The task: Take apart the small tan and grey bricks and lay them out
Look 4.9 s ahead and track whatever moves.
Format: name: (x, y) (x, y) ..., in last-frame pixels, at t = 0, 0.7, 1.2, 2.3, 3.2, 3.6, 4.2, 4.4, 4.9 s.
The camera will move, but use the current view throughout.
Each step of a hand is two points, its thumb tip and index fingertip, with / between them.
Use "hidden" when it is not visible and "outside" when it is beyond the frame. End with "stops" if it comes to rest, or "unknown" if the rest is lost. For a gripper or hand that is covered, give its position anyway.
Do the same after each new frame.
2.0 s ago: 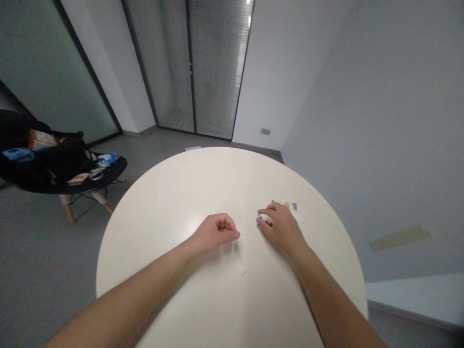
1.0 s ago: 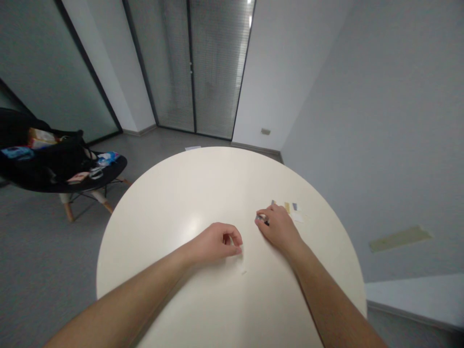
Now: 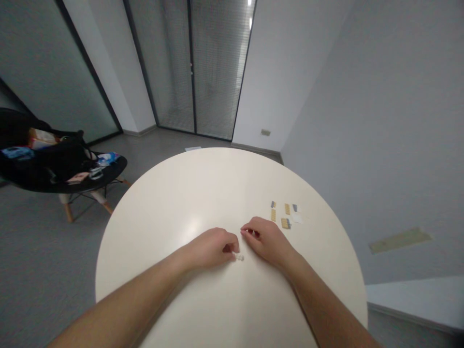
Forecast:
small white brick: (239, 255) (234, 228) (238, 231) (301, 214) (299, 224) hidden hidden hidden hidden
left hand: (233, 256)/(236, 257) (238, 232)/(235, 228) (242, 233)/(236, 237) (233, 236)/(234, 238) (235, 238)/(235, 241) stops
right hand: (245, 232)/(242, 234) (242, 236)/(239, 226) (240, 239)/(234, 226) (304, 218)/(303, 214) (306, 229)/(304, 226) (298, 218)/(298, 217) (296, 220)/(296, 221) (299, 217)/(298, 215) (304, 219)/(300, 215)

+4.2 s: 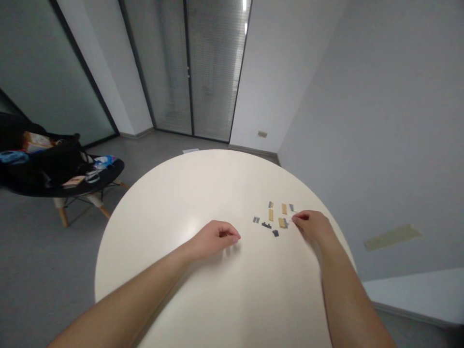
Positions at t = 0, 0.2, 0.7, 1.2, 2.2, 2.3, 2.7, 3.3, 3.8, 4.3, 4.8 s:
left hand: (238, 239)/(238, 243) (238, 239)/(237, 243) (238, 239)/(237, 242) (239, 240)/(238, 243) (239, 241)/(238, 245) (239, 242)/(238, 245) (238, 242)/(238, 246) (236, 237)/(236, 241) (227, 236)/(234, 215) (205, 307)/(214, 252) (208, 307)/(216, 255)
right hand: (295, 219)/(294, 220) (298, 216)/(296, 214) (302, 218)/(299, 214) (291, 215)/(291, 216) (292, 217)/(290, 220) (291, 217)/(290, 219) (294, 222)/(289, 222) (290, 209)/(286, 206) (268, 226)/(265, 206) (281, 295)/(277, 259) (277, 295)/(274, 263)

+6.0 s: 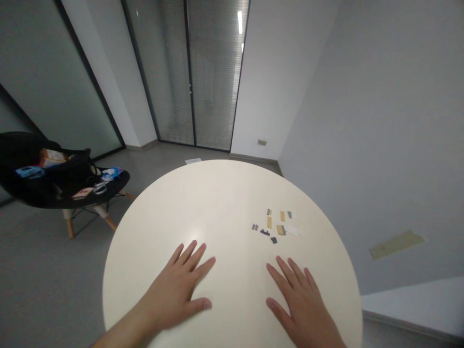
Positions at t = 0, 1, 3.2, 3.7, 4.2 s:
bunch of small tan and grey bricks: (275, 226) (275, 226) hidden hidden (234, 228)
right hand: (272, 299)/(268, 267) (289, 247)/(302, 222) unknown

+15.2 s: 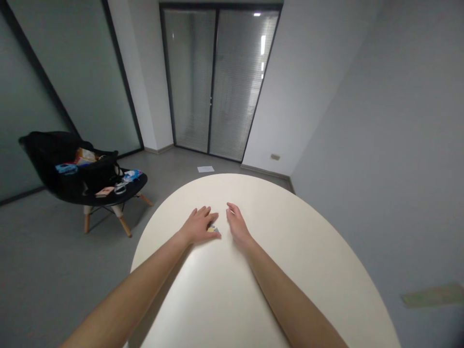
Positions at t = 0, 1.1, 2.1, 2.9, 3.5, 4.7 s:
left hand: (220, 236)/(218, 214) (237, 301)/(236, 267) (232, 327)/(232, 286) (232, 327)/(232, 286) (232, 328)/(232, 287) (218, 214)/(222, 216)

